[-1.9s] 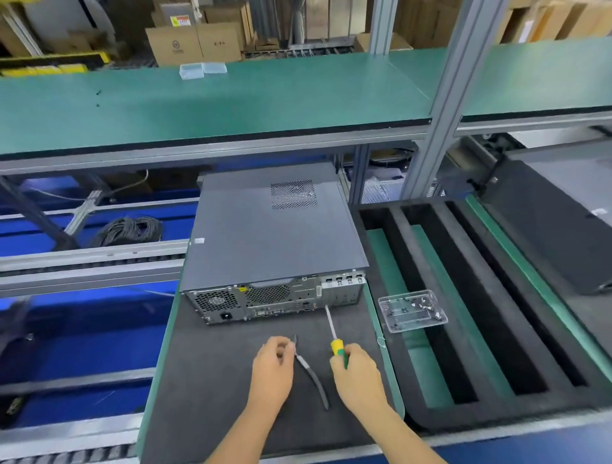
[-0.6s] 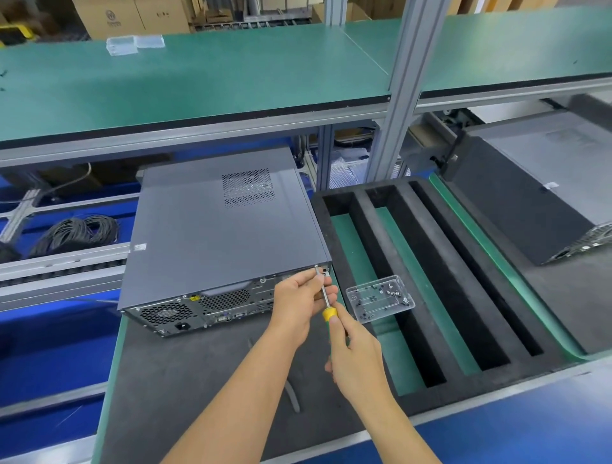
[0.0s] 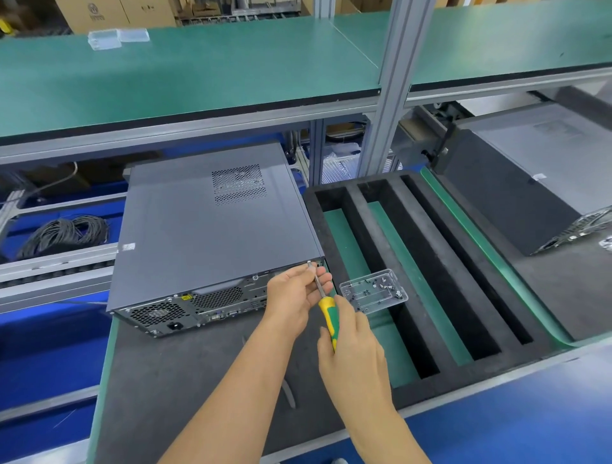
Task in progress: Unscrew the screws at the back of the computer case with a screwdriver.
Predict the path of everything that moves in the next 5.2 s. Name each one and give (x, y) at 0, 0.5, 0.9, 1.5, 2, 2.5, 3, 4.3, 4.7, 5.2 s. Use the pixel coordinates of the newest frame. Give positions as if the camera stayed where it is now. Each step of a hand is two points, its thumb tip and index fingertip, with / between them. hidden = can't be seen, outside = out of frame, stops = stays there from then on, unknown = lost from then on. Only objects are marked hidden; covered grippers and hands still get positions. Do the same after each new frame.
left hand: (315, 269)/(318, 267) (317, 266)/(318, 266) (317, 264)/(317, 265) (318, 263)/(316, 263) (320, 261)/(314, 262) (315, 263)/(321, 268) (318, 263)/(321, 269) (291, 258)/(293, 239) stops
right hand: (318, 332)/(331, 297) (326, 312)/(317, 308) (327, 307)/(320, 319) (333, 304)/(316, 315) (336, 303)/(315, 314) (338, 304)/(320, 314) (334, 303)/(318, 316) (328, 304)/(332, 315) (339, 300)/(322, 312) (338, 302)/(323, 313)

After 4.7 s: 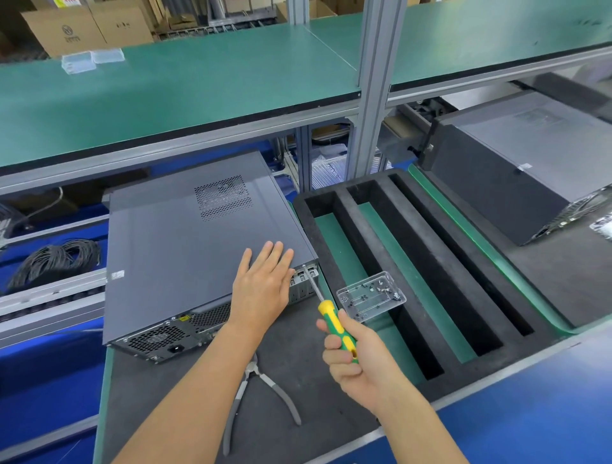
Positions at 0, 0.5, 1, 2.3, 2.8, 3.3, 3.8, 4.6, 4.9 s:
right hand: (336, 311)/(319, 324) (334, 314)/(320, 326) (330, 316)/(312, 321) (329, 324)/(337, 325) (323, 327)/(326, 329) (325, 327)/(332, 325) (332, 325)/(336, 323) (321, 322)/(326, 327) (336, 316)/(315, 329)

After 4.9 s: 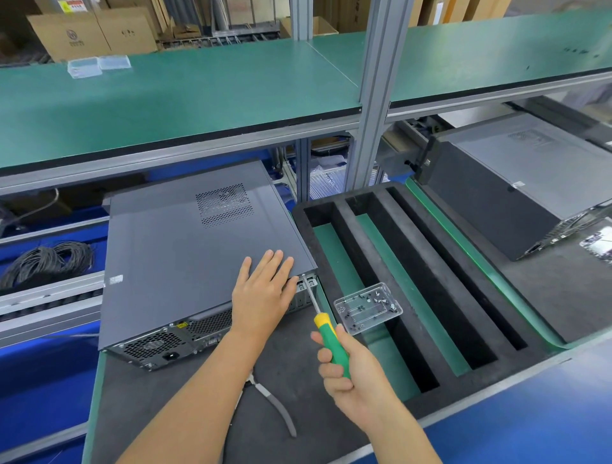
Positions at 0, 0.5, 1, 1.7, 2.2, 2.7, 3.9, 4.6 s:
right hand: (335, 327)/(313, 339) (334, 324)/(313, 333) (332, 316)/(321, 333) (330, 327)/(326, 347) (339, 320)/(321, 335) (335, 322)/(313, 333) (328, 323)/(320, 333) (321, 330)/(331, 329)

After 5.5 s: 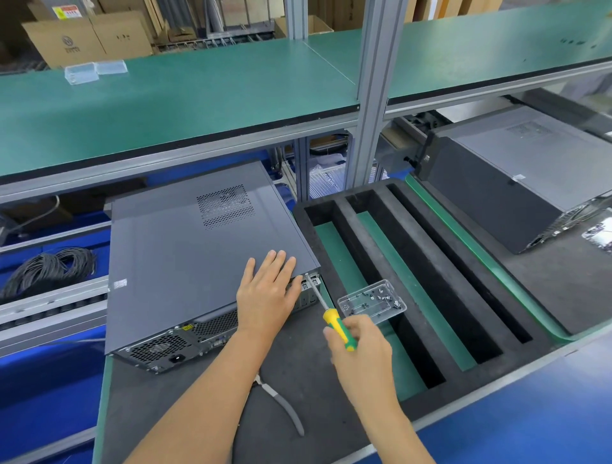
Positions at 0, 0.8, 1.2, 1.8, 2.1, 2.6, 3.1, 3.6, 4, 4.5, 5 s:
right hand: (327, 331)/(340, 331) (334, 318)/(314, 327) (334, 320)/(315, 331) (321, 334)/(329, 333) (335, 323)/(314, 330) (330, 319)/(319, 327) (324, 331)/(332, 333) (336, 317)/(333, 326) (327, 330)/(336, 335) (328, 327)/(327, 340) (334, 319)/(324, 335)

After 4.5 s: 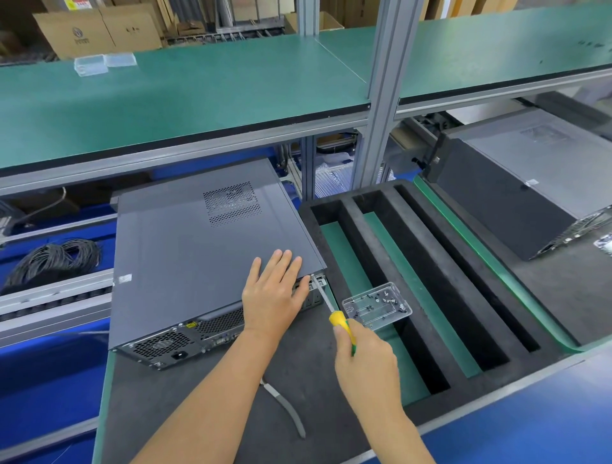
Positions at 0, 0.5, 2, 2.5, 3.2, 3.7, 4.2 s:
green and yellow screwdriver: (338, 319) (333, 323) (336, 323) (332, 321) (335, 327) (279, 373) (196, 387)
left hand: (300, 272)/(294, 257) (300, 271)/(294, 258) (300, 271)/(294, 259) (300, 270)/(294, 259) (301, 272)/(295, 261) (250, 340)/(259, 329) (184, 342)/(188, 332)
right hand: (334, 330)/(332, 343) (340, 322)/(330, 337) (335, 325)/(332, 331) (328, 334)/(335, 331) (332, 336)/(323, 339) (275, 389)/(274, 371) (191, 400)/(190, 391)

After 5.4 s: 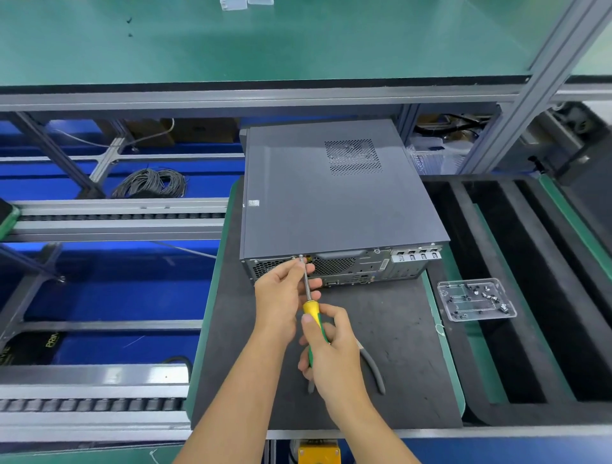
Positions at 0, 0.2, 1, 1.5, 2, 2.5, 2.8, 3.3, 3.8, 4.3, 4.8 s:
left hand: (302, 264)/(306, 260) (301, 264)/(307, 261) (312, 264)/(316, 271) (313, 262)/(312, 272) (311, 261)/(314, 270) (313, 262)/(319, 273) (308, 263)/(320, 269) (311, 264)/(320, 273) (315, 266)/(320, 267) (313, 268)/(315, 264) (310, 264)/(314, 265)
right hand: (306, 313)/(308, 308) (304, 310)/(304, 308) (306, 326)/(308, 328) (304, 314)/(295, 321) (312, 315)/(298, 333) (301, 328)/(309, 335) (310, 327)/(288, 336) (305, 329)/(299, 334) (315, 330)/(297, 334) (320, 329)/(299, 334) (312, 328)/(287, 328)

